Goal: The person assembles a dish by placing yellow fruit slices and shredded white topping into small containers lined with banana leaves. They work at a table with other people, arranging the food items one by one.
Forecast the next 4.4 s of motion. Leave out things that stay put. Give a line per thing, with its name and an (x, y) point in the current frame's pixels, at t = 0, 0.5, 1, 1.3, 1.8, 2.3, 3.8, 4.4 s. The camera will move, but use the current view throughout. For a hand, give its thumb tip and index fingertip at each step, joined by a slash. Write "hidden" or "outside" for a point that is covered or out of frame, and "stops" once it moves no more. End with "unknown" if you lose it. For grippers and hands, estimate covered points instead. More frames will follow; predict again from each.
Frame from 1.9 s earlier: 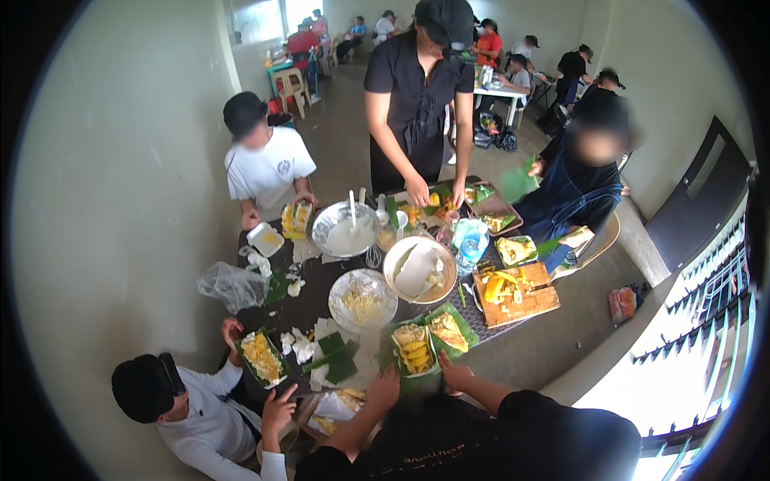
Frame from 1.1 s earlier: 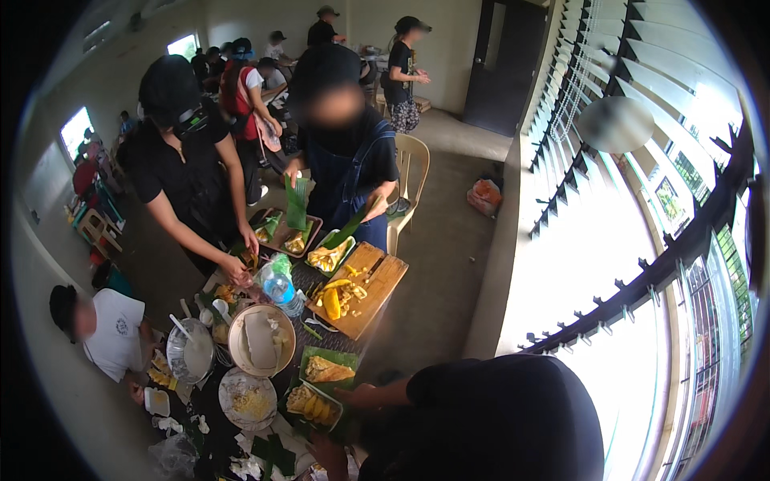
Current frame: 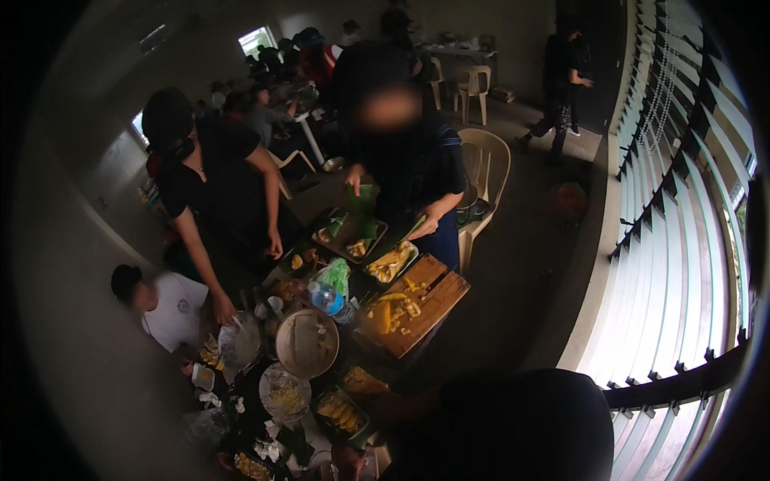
left hand: (364, 450)/(344, 431) (370, 442)/(349, 427) (364, 449)/(347, 439) (346, 434)/(340, 424) (447, 374)/(445, 360) (520, 275)/(518, 265) (539, 115)/(539, 119) (550, 73)/(550, 76)
right hand: (385, 418)/(367, 398) (399, 417)/(374, 399) (432, 412)/(436, 387) (445, 382)/(455, 366) (465, 297)/(464, 293) (535, 222)/(531, 221) (563, 96)/(561, 97) (573, 81)/(573, 84)

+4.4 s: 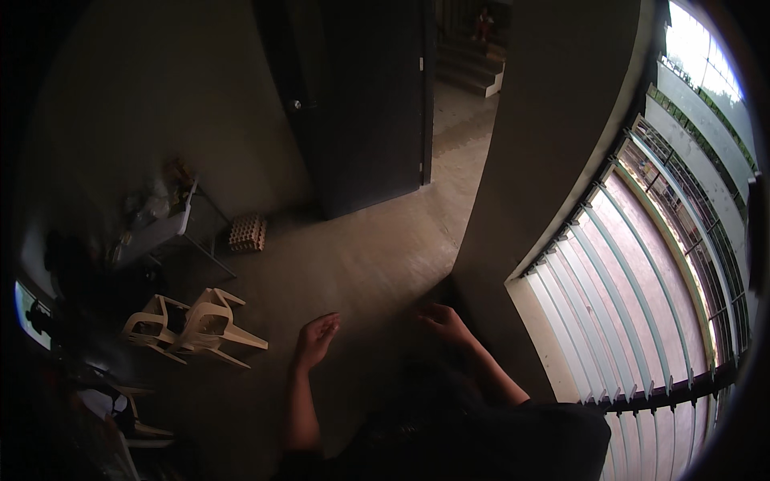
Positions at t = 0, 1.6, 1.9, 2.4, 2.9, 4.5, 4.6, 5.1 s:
left hand: (336, 325)/(336, 315) (280, 190)/(278, 192) (271, 219)/(269, 227) (275, 276)/(270, 287) (299, 339)/(299, 353) outside outside outside
right hand: (421, 317)/(417, 311) (301, 150)/(300, 153) (268, 184)/(266, 189) (239, 238)/(239, 247) (243, 330)/(248, 338) outside outside unknown

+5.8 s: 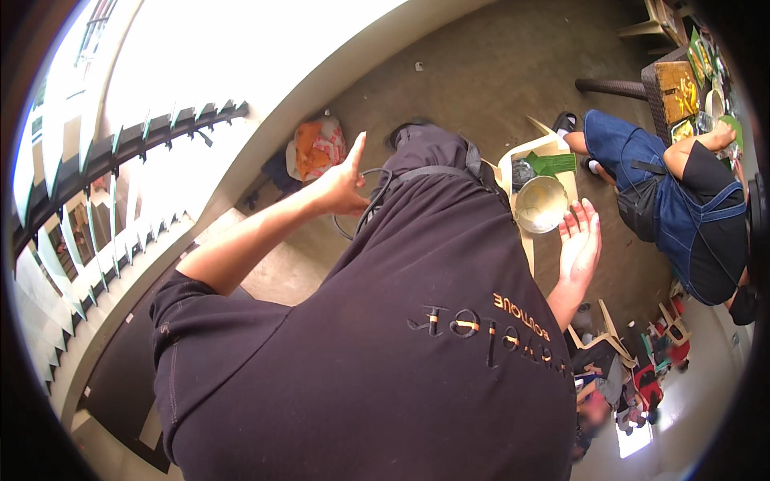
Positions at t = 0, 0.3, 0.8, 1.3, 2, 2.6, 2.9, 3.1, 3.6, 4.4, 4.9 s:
small black rectangular device: hidden hidden hidden hidden hidden hidden hidden hidden hidden (590, 247) (568, 238)
left hand: (365, 203)/(356, 135) (373, 194)/(371, 120) (387, 208)/(405, 144) (384, 222)/(367, 193) (382, 243)/(350, 212) (358, 248)/(332, 188) (352, 224)/(338, 161) (344, 202)/(333, 134) (358, 145)/(349, 74) (546, 301)/(636, 269) (550, 292)/(668, 205)
right hand: (598, 216)/(585, 200) (600, 210)/(587, 194) (596, 217)/(589, 201) (584, 237)/(579, 220) (582, 235)/(566, 208) (565, 221)/(555, 198) (548, 217)/(553, 200) (543, 222)/(548, 204) (544, 217)/(553, 202) (622, 247)/(622, 186) (620, 238)/(600, 163)

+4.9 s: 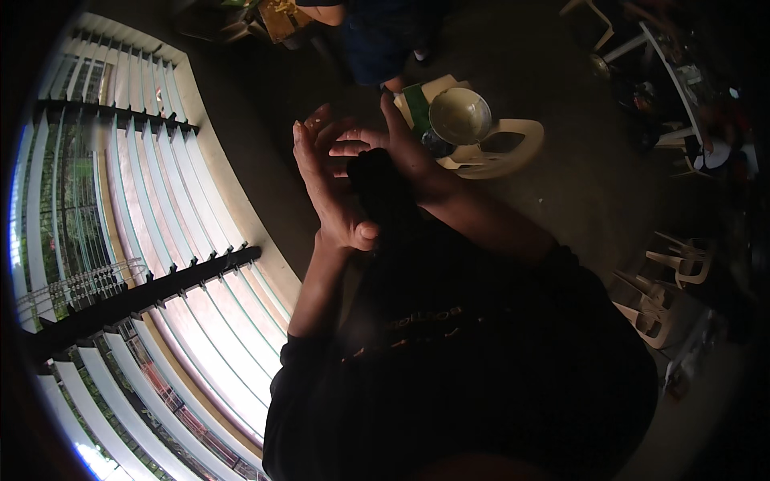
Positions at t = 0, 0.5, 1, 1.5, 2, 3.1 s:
small black rectangular device: (380, 188) (390, 198) (419, 164) (451, 159) (518, 186) (687, 414)
left hand: (382, 247)/(282, 124) (380, 224)/(336, 118) (357, 126)/(393, 105) (419, 138)/(427, 115) (493, 148)/(498, 138) unknown
right hand: (390, 95)/(333, 141) (425, 108)/(377, 117) (487, 119)/(455, 95) (433, 166)/(488, 123) (555, 183)/(582, 184) (649, 468)/(688, 435)

